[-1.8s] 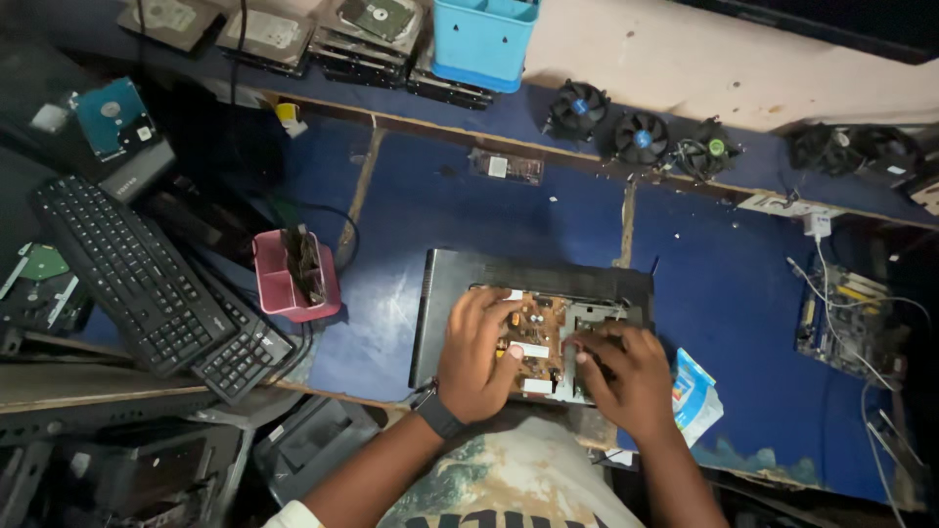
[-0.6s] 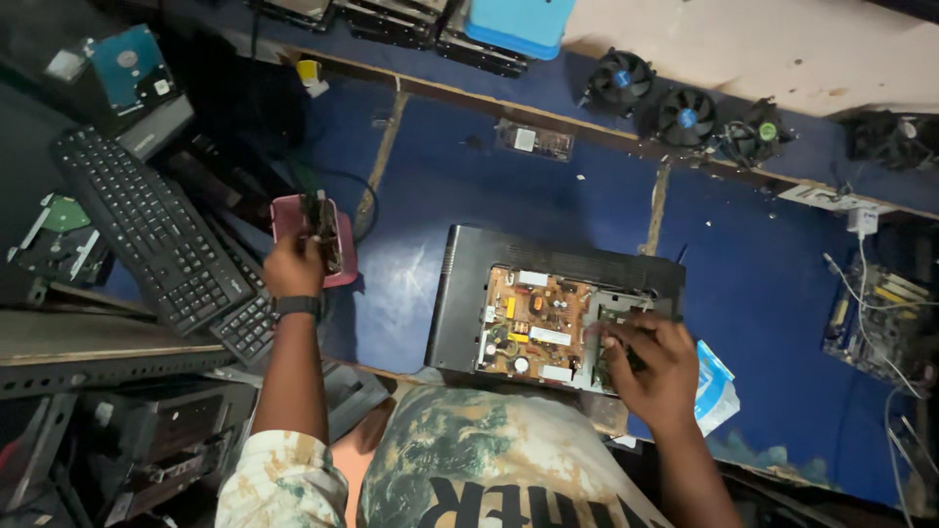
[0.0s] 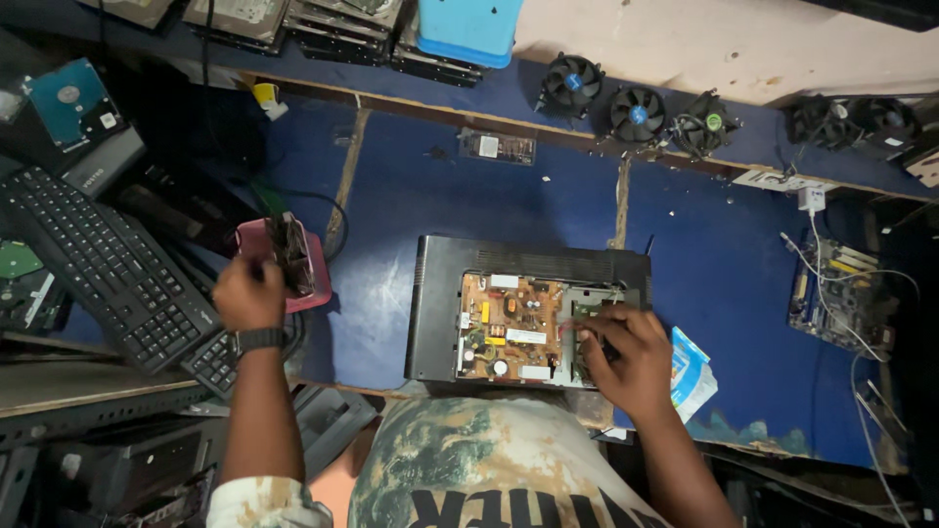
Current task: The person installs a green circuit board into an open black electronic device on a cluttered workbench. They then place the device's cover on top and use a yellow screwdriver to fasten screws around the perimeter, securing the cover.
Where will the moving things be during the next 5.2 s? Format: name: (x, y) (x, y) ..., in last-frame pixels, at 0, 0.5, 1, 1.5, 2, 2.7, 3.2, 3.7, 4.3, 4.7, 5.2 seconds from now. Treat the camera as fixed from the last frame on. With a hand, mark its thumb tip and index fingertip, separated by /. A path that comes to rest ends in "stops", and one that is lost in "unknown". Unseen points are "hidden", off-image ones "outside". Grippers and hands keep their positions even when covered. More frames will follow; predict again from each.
green RAM stick: (276, 235) (419, 292) (555, 325) (567, 334) (580, 331) (578, 333) (574, 333) (568, 341) (560, 343) (565, 337) (467, 273)
left hand: (266, 258)/(257, 258) (354, 291)/(351, 274) (490, 325)/(489, 286) (518, 343)/(516, 308) (542, 362)/(536, 336) (538, 358)/(536, 328) (532, 353)/(526, 314) (543, 357)/(528, 318) (532, 347)/(524, 323) (523, 348)/(526, 309) (418, 304)/(410, 277)
right hand: (587, 335)/(584, 320) (589, 348)/(598, 311) (616, 348)/(615, 323) (624, 347)/(627, 319) (576, 342)/(633, 290) (580, 349)/(639, 296) (581, 353)/(639, 305) (569, 359)/(633, 316) (568, 363)/(622, 325) (572, 359)/(620, 316) (581, 365)/(633, 306)

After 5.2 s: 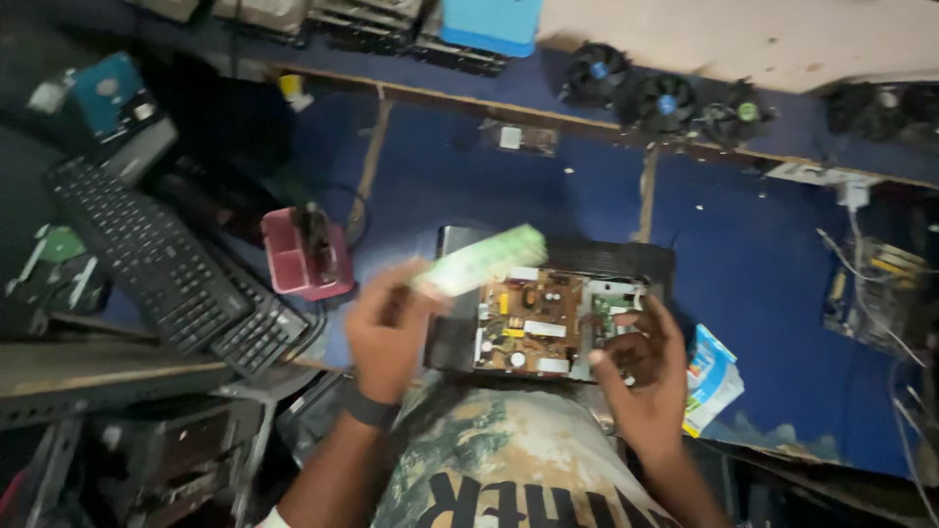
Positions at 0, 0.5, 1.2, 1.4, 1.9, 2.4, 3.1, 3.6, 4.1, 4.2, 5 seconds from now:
green RAM stick: (480, 263) (289, 244) hidden hidden hidden hidden hidden hidden hidden hidden hidden
left hand: (430, 293)/(423, 266) (260, 256)/(247, 232) (311, 218)/(294, 197) (357, 243)/(342, 223) (597, 393)/(614, 340) (623, 379)/(639, 328) (595, 367)/(613, 311) (616, 332)/(607, 277) (620, 334)/(613, 283) stops
right hand: (595, 358)/(651, 299) (602, 356)/(638, 311) (596, 373)/(630, 329) (592, 375)/(623, 334) (508, 461)/(539, 397) (542, 455)/(570, 400) (606, 392)/(629, 353) (625, 333)/(634, 316) (626, 328)/(635, 311) stops

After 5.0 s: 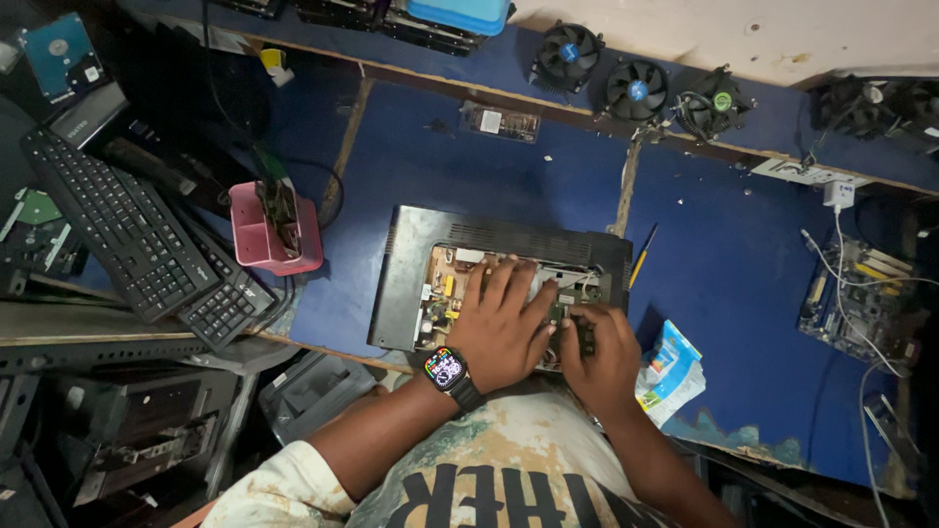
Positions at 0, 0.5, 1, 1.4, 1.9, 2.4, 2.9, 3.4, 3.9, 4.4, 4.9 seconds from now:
left hand: (551, 329)/(551, 281) (549, 326)/(549, 277) (547, 326)/(547, 278) (545, 323)/(546, 278) (547, 324)/(548, 279) (545, 320)/(543, 274) (546, 322)/(548, 272) (536, 319)/(540, 271) (515, 313)/(522, 271) stops

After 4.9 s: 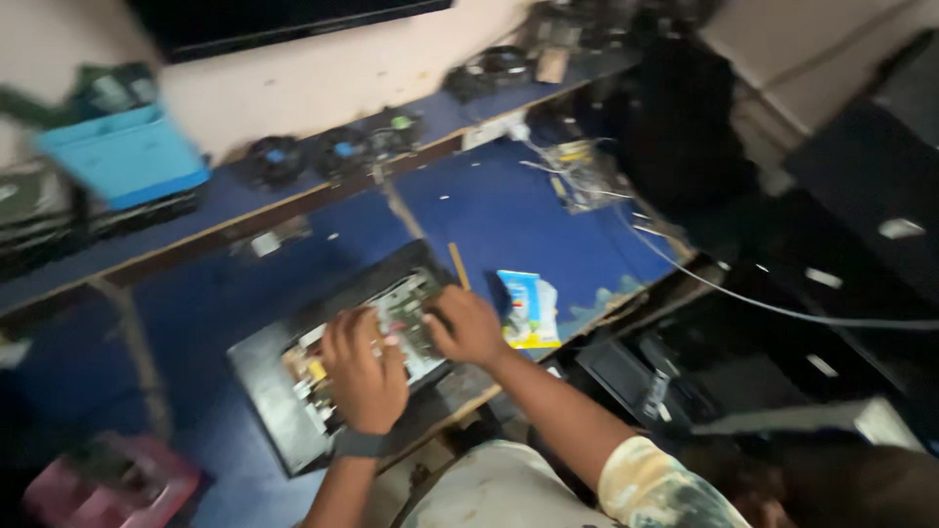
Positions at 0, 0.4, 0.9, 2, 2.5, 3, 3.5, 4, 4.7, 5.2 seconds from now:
left hand: (392, 339)/(373, 309) (347, 367)/(315, 342) (347, 371)/(316, 340) (366, 360)/(318, 323) (369, 358)/(321, 321) (335, 368)/(291, 336) (349, 357)/(301, 326) (351, 355)/(312, 321) stops
right hand: (427, 323)/(428, 310) (439, 315)/(441, 295) (471, 292)/(497, 248) (448, 373)/(461, 277) (442, 299)/(459, 244) (438, 287)/(444, 247) (432, 304)/(436, 256) (421, 371)/(431, 312) (442, 305)/(444, 267) (451, 307)/(451, 270)

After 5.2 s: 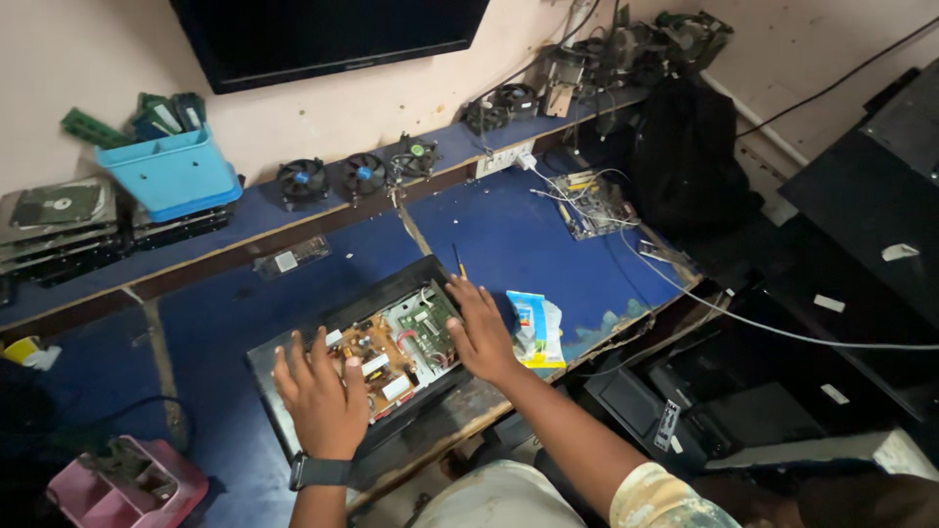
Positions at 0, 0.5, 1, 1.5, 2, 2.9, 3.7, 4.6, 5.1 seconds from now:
left hand: (353, 362)/(322, 331) (355, 361)/(324, 332) (354, 356)/(324, 327) (354, 359)/(325, 329) (339, 366)/(310, 340) (332, 369)/(302, 341) (346, 371)/(309, 345) (352, 370)/(318, 340) (379, 367)/(341, 332)
right hand: (452, 320)/(452, 286) (451, 318)/(451, 286) (453, 318)/(452, 286) (452, 316)/(452, 286) (606, 268)/(602, 234) (820, 334)/(825, 322) (431, 313)/(436, 282) stops

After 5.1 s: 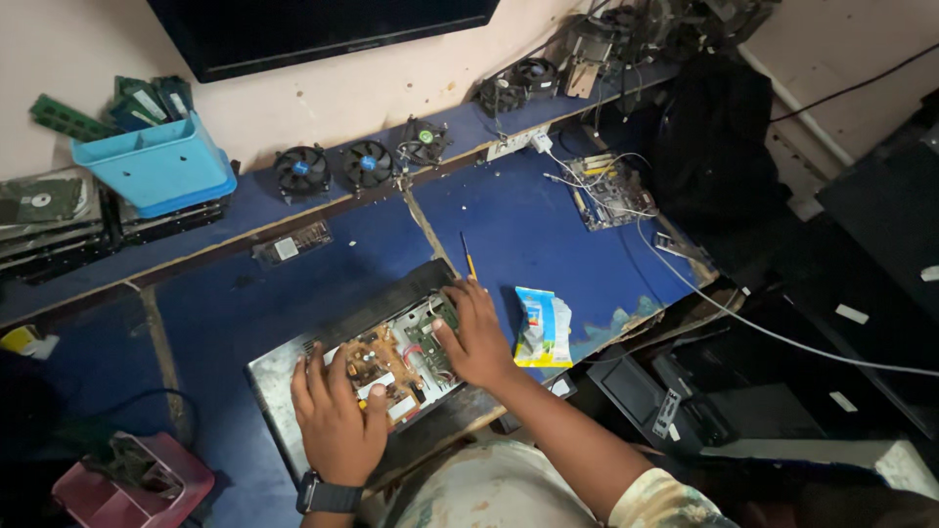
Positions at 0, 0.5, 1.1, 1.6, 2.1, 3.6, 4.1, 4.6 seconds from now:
left hand: (381, 387)/(340, 348) (378, 384)/(343, 346) (375, 397)/(341, 356) (541, 439)/(536, 389) (531, 422)/(521, 375) (306, 409)/(328, 360) (312, 435)/(276, 344) (341, 392)/(303, 339)
right hand: (438, 323)/(448, 289) (437, 321)/(449, 286) (773, 344)/(722, 308) outside (907, 473)/(898, 432) (493, 239)/(454, 246) (496, 291)/(476, 224) (521, 310)/(514, 236)

